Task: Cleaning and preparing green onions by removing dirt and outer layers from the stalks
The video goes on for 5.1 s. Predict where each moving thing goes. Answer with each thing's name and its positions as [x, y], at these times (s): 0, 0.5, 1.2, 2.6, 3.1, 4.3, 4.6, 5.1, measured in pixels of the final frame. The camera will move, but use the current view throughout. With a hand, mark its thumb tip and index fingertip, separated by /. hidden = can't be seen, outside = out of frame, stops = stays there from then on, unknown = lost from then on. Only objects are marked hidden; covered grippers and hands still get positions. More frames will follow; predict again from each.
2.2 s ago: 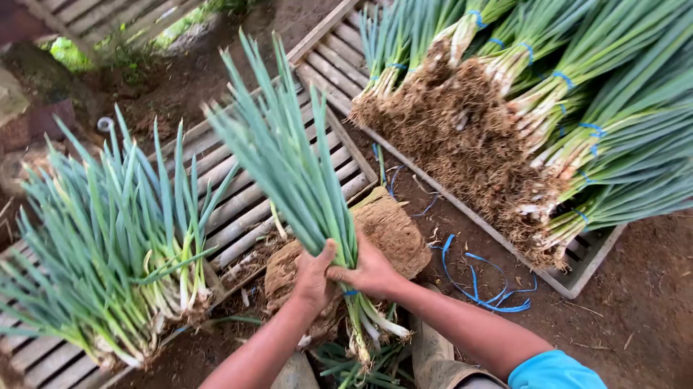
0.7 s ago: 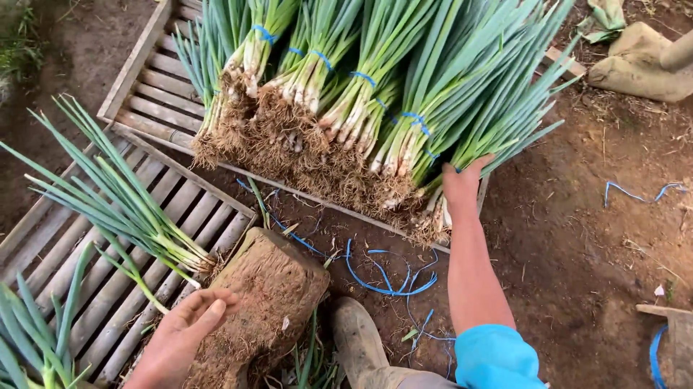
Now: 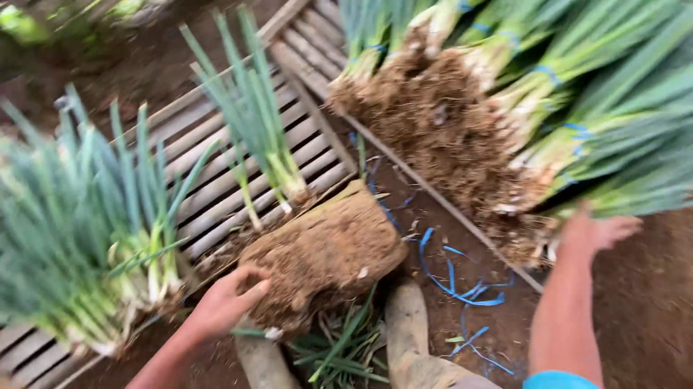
bunch of large green onions: [135, 232] [135, 232] [135, 232] [151, 217] [162, 202] [227, 174] [258, 189] [267, 196]
small clump of green onions: [166, 243] [166, 243] [166, 243] [166, 243] [172, 212] [174, 184] [207, 192] [217, 190]
left hand: [267, 285]/[272, 280] [220, 270]/[224, 283] [168, 278]/[152, 287] [196, 252]/[167, 262] [195, 247]/[190, 256] [252, 227]/[237, 188] [252, 233]/[258, 222] [284, 241]/[273, 220]
right hand: [590, 198]/[645, 223] [472, 146]/[496, 140] [305, 251]/[298, 231] [313, 264]/[305, 238] [314, 263]/[306, 238] [316, 264]/[302, 237] [325, 234]/[318, 213] [292, 229]/[310, 216]

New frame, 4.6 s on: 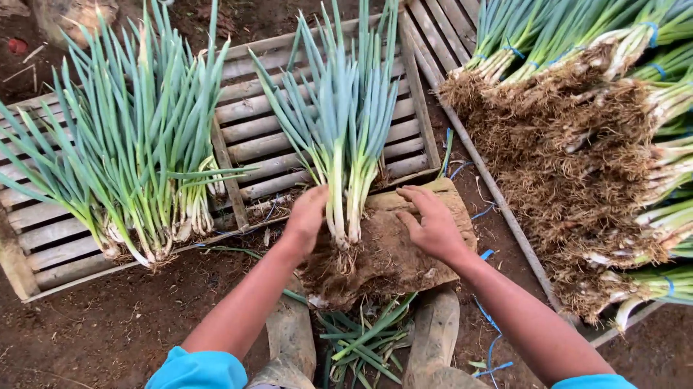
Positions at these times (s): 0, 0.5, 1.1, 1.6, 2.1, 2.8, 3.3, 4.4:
bunch of large green onions: [344, 151] [356, 160] [371, 167] [261, 171] [232, 170] [177, 172] [185, 170] [141, 166]
green onion stalks with roots: hidden [375, 161] [416, 156] [493, 170] [504, 178] [520, 203] [506, 203] [460, 205]
left hand: [328, 195]/[327, 185] [363, 211]/[346, 187] [367, 235]/[372, 199] [326, 202]/[309, 186] [284, 190]/[269, 181] [229, 172]/[218, 173] [247, 172]/[234, 170] [195, 170]/[180, 157]
right hand: [396, 215]/[396, 192] [375, 201]/[383, 192] [390, 217]/[392, 186] [434, 225]/[436, 177] [435, 234]/[443, 181] [448, 232]/[468, 201] [437, 244]/[448, 212] [416, 217]/[401, 204]

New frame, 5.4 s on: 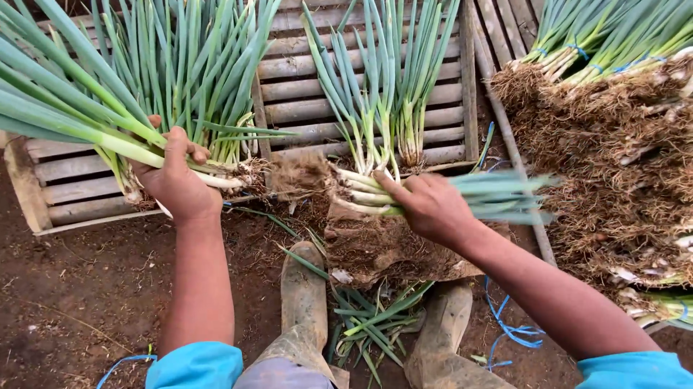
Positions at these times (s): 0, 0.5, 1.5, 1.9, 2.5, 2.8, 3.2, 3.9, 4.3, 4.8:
bunch of large green onions: [114, 130] [136, 122] [322, 141] [341, 141] [412, 183] [429, 192] [435, 182] [342, 135] [295, 132] [255, 131]
green onion stalks with roots: [444, 194] [460, 184] [470, 184] [470, 196] [447, 207] [452, 204] [461, 196] [539, 165] [571, 172] [554, 193]
left hand: [181, 132]/[158, 122] [205, 130]/[182, 118] [331, 170]/[334, 160] [362, 169]/[372, 156] [416, 232]/[402, 214] [433, 231]/[419, 218] [455, 229]/[431, 203] [403, 176]/[396, 151] [356, 149]/[338, 132] [311, 141]/[282, 120]
right hand: [392, 201]/[377, 177] [400, 204]/[380, 186] [419, 213]/[404, 199] [409, 244]/[413, 227] [442, 245]/[472, 227] [431, 244]/[456, 217] [444, 230]/[454, 205] [497, 191]/[518, 162] [529, 182]/[559, 170] [506, 200]/[520, 185]

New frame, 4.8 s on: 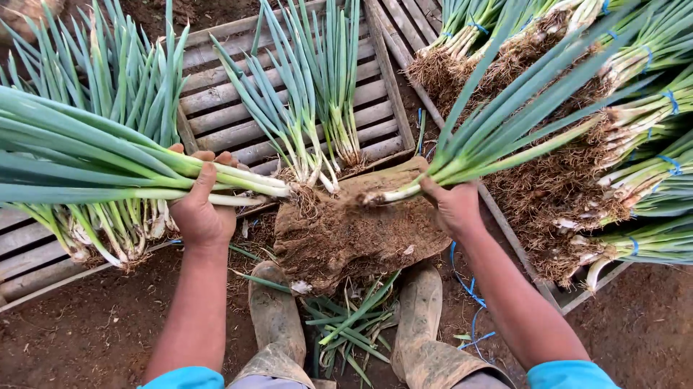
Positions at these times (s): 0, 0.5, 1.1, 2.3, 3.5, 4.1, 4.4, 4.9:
bunch of large green onions: [152, 168] [123, 183] [84, 195] [104, 176] [289, 145] [19, 208] [41, 205] [41, 199]
green onion stalks with roots: [466, 162] [461, 170] [444, 167] [410, 153] [364, 151] [324, 139] stops
single green onion: hidden hidden hidden hidden hidden [399, 179] [396, 194] [407, 190]
left hand: [214, 166]/[180, 152] [191, 178]/[150, 157] [160, 178]/[114, 163] [184, 177]/[164, 158] [301, 188]/[310, 176] [98, 195]/[85, 194] [118, 196]/[104, 196] [138, 195]/[105, 194]
right hand: [425, 179]/[437, 162] [416, 188]/[426, 171] [395, 194]/[403, 179] [360, 191]/[371, 176] [347, 190]/[350, 169] [343, 190]/[348, 192] [340, 198]/[346, 196] [347, 197]/[348, 193]

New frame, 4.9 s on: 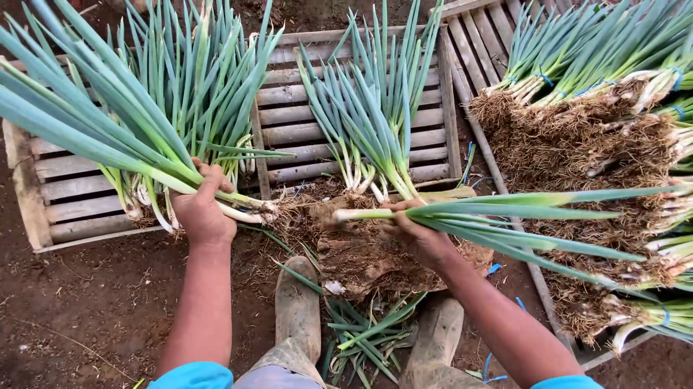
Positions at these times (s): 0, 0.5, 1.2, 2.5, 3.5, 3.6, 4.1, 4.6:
bunch of large green onions: [146, 153] [168, 149] [255, 175] [295, 173] [283, 138] [278, 139] [335, 140] [474, 153]
single green onion: [460, 216] [463, 213] [511, 210] [519, 209] [518, 228] [515, 231] [533, 209] [528, 172]
left hand: [223, 168]/[196, 160] [228, 164]/[222, 145] [291, 190]/[295, 187] [310, 192]/[316, 188] [327, 174]/[319, 169] [321, 172]/[313, 169] [362, 182]/[360, 165] [477, 198]/[482, 178]
right hand: [399, 210]/[400, 208] [412, 215]/[409, 213] [471, 204]/[473, 203] [472, 203]/[472, 202] [465, 230]/[462, 223] [457, 236]/[457, 227] [479, 221]/[478, 200] [493, 221]/[490, 178]

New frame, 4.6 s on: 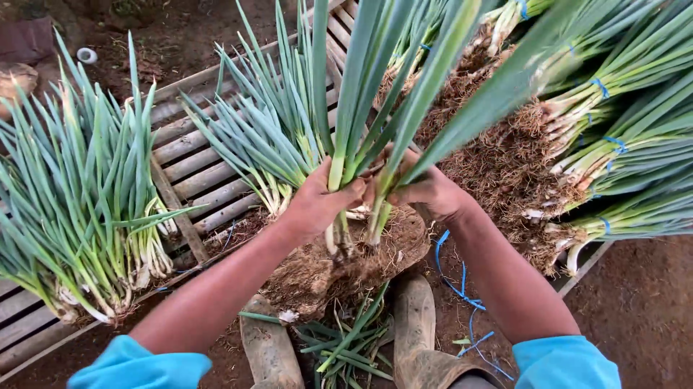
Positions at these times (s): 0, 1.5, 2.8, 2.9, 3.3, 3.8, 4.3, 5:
bunch of large green onions: [346, 146] [248, 155] [237, 154] [235, 153] [201, 148] [226, 156] [205, 161] [211, 163]
left hand: [364, 187]/[365, 166] [316, 186]/[304, 167] [306, 184]/[303, 163] [301, 181]/[296, 160] [258, 167]/[240, 150] [298, 185]/[294, 163] [284, 182]/[276, 161] [289, 186]/[293, 167]
right hand: [387, 203]/[377, 162] [358, 232]/[360, 216] [372, 221]/[368, 212] [376, 218]/[367, 209] [386, 274]/[387, 275] [355, 222]/[356, 182] [395, 214]/[387, 183] [372, 218]/[359, 190]

